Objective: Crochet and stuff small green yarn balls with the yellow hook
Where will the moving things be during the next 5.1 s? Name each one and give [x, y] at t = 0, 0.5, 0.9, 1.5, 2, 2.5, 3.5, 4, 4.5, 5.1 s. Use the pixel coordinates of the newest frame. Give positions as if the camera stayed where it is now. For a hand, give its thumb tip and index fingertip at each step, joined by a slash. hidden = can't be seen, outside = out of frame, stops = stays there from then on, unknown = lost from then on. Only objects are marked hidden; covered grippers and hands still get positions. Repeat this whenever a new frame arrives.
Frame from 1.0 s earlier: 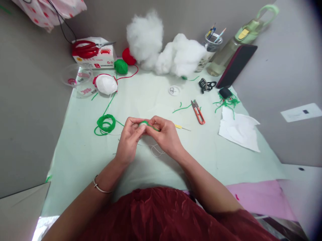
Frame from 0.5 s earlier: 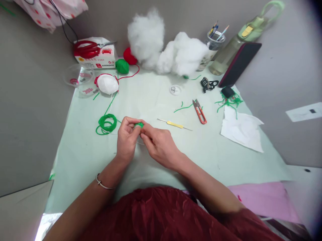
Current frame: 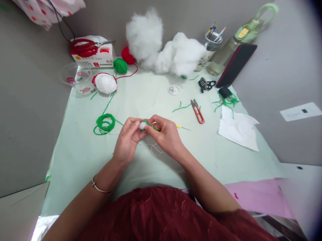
yellow crochet hook: [178, 126] [178, 126] [178, 126] [178, 126] [178, 126] [178, 126] [178, 126] [178, 126] [178, 126] [169, 122]
left hand: [143, 121]/[142, 123] [144, 124]/[138, 123] [146, 124]/[139, 125] [148, 123]/[141, 124] [144, 126]/[139, 124] [148, 125]/[143, 124] [144, 124]/[137, 123] [151, 127]/[148, 125] [144, 123]/[145, 120] [141, 119]/[141, 117]
right hand: [144, 126]/[149, 130] [142, 133]/[139, 136] [149, 126]/[156, 133] [146, 126]/[149, 133] [143, 133]/[141, 137] [147, 126]/[150, 131] [141, 133]/[139, 135] [148, 126]/[151, 133] [140, 136]/[141, 141] [171, 123]/[167, 122]

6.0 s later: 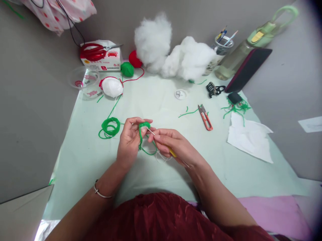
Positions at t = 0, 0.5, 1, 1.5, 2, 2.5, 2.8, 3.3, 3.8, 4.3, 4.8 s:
small green crocheted ball: [145, 127] [146, 127] [147, 128] [145, 130] [145, 129] [140, 125] [141, 125] [144, 126] [150, 129] [154, 131] [143, 125]
yellow crochet hook: [169, 149] [168, 148] [166, 153] [155, 145] [168, 150] [158, 169] [170, 127] [175, 127] stops
left hand: [147, 127]/[143, 123] [150, 129]/[143, 125] [149, 128]/[144, 127] [148, 127]/[145, 126] [146, 128]/[146, 125] [143, 126]/[138, 123] [142, 124]/[137, 123] [147, 127]/[143, 123] [151, 130]/[148, 127] [155, 133]/[150, 129] [147, 127]/[142, 122]
right hand: [154, 135]/[151, 143] [152, 135]/[151, 140] [150, 135]/[153, 141] [148, 142]/[149, 145] [151, 139]/[145, 144] [143, 157]/[133, 171] [167, 128]/[165, 120] [148, 131]/[149, 133] [148, 131]/[157, 131] [155, 130]/[161, 130] [147, 135]/[150, 145]

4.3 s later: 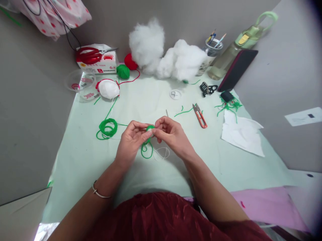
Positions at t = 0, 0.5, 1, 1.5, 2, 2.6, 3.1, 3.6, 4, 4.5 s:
small green crocheted ball: [150, 129] [139, 124] [145, 133] [142, 128] [144, 128] [144, 129] [141, 130] [144, 132] [149, 133] [146, 140]
left hand: [152, 131]/[146, 128] [143, 126]/[138, 121] [154, 134]/[147, 131] [147, 128]/[141, 125] [149, 129]/[144, 126] [150, 130]/[143, 127] [146, 130]/[142, 127] [149, 130]/[144, 130] [154, 138]/[152, 132] [150, 143]/[152, 140]
right hand: [150, 128]/[157, 128] [143, 134]/[147, 143] [149, 131]/[156, 148] [148, 133]/[150, 137] [150, 134]/[150, 140] [146, 129]/[152, 142] [143, 137]/[144, 143] [147, 131]/[152, 141] [154, 128]/[157, 137] [152, 132]/[155, 141]

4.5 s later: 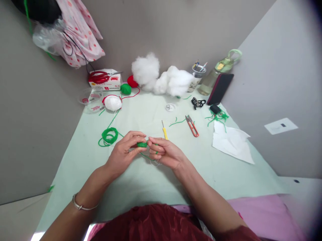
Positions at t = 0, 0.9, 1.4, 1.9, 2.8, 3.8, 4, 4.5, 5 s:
small green crocheted ball: [142, 145] [119, 132] [114, 128] [114, 128] [129, 139] [132, 140] [133, 140] [134, 140] [148, 137]
yellow crochet hook: [165, 133] [165, 133] [165, 133] [165, 133] [157, 128] [158, 128] [157, 130] [147, 147] [164, 144]
left hand: [145, 148]/[147, 144] [122, 131]/[122, 132] [116, 127]/[116, 127] [115, 127]/[114, 126] [133, 138]/[130, 137] [134, 139]/[132, 138] [135, 140]/[133, 139] [138, 139]/[137, 137] [148, 148]/[143, 160]
right hand: [147, 137]/[149, 145] [163, 132]/[157, 140] unknown

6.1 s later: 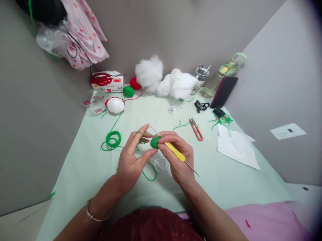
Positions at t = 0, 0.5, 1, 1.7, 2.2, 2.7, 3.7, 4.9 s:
small green crocheted ball: [155, 143] [151, 144] [151, 146] [152, 149] [151, 149] [150, 151] [150, 148] [152, 153]
yellow crochet hook: [175, 151] [170, 148] [170, 150] [175, 146] [178, 136] [183, 139] [185, 155] [176, 140]
left hand: [155, 147]/[149, 125] [155, 149]/[142, 124] [154, 151]/[147, 130] [156, 153]/[148, 129] [153, 153]/[152, 136] [152, 155]/[154, 135] [150, 151]/[151, 131] [151, 154]/[156, 136]
right hand: [159, 145]/[159, 145] [155, 145]/[156, 143] [156, 143]/[152, 140] [159, 144]/[156, 140] [170, 137]/[164, 140] [168, 144]/[161, 148] [164, 149]/[159, 145] [169, 141]/[164, 145]

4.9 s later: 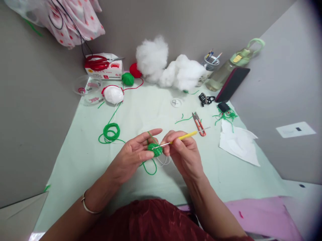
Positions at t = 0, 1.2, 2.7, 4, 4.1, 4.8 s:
small green crocheted ball: [155, 150] [151, 147] [149, 144] [153, 149] [153, 149] [150, 145]
yellow crochet hook: [184, 137] [190, 138] [167, 166] [186, 134] [186, 135] [180, 163]
left hand: [154, 151]/[160, 131] [152, 152]/[158, 132] [156, 147]/[154, 128] [157, 154]/[160, 137] [157, 153]/[160, 136] [156, 148]/[155, 132]
right hand: [175, 138]/[169, 141] [174, 142]/[165, 143] [159, 148]/[153, 141] [173, 138]/[166, 141] [174, 138]/[166, 141] [160, 151]/[153, 149]

